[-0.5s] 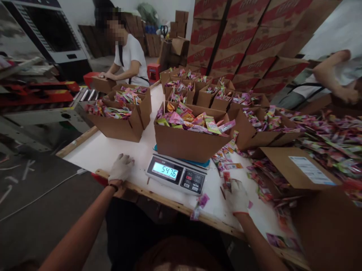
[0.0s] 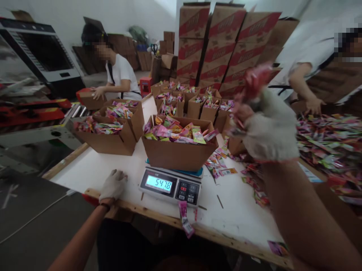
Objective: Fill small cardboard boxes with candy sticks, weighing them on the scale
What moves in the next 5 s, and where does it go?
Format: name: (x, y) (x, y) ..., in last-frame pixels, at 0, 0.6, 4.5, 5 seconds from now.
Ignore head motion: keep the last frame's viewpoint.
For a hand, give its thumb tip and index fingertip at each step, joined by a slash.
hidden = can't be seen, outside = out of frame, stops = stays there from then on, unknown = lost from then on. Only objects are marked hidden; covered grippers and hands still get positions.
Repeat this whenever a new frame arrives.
right hand: (230, 111)/(235, 108) (202, 186)/(205, 195) (194, 132)/(191, 137) unknown

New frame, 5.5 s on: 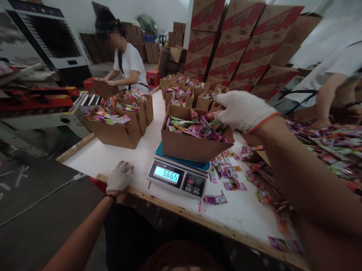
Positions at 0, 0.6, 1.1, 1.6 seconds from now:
right hand: (213, 114)/(218, 111) (215, 121)/(209, 122) (229, 117)/(227, 115) (268, 100)/(269, 95)

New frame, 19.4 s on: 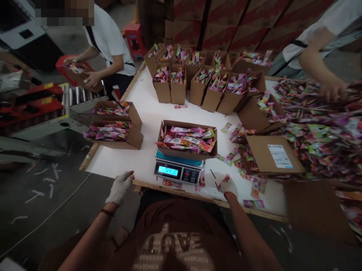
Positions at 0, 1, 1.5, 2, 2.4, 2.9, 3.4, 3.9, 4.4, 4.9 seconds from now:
small cardboard box of candy sticks: (115, 135) (115, 135) (116, 130) (118, 124) stops
handful of pink candy sticks: hidden (227, 137) (244, 144) (229, 148) (196, 137) hidden hidden hidden hidden hidden
pink-red candy stick: hidden hidden hidden hidden hidden (161, 163) (191, 132) hidden hidden hidden
right hand: (214, 178)/(218, 182) (235, 148)/(229, 146) (246, 151)/(233, 141) (229, 152)/(221, 148) (220, 131)/(219, 120) (215, 165)/(214, 166) (212, 132)/(214, 137) (229, 152)/(228, 153) (225, 176)/(225, 172) (195, 144)/(196, 147)

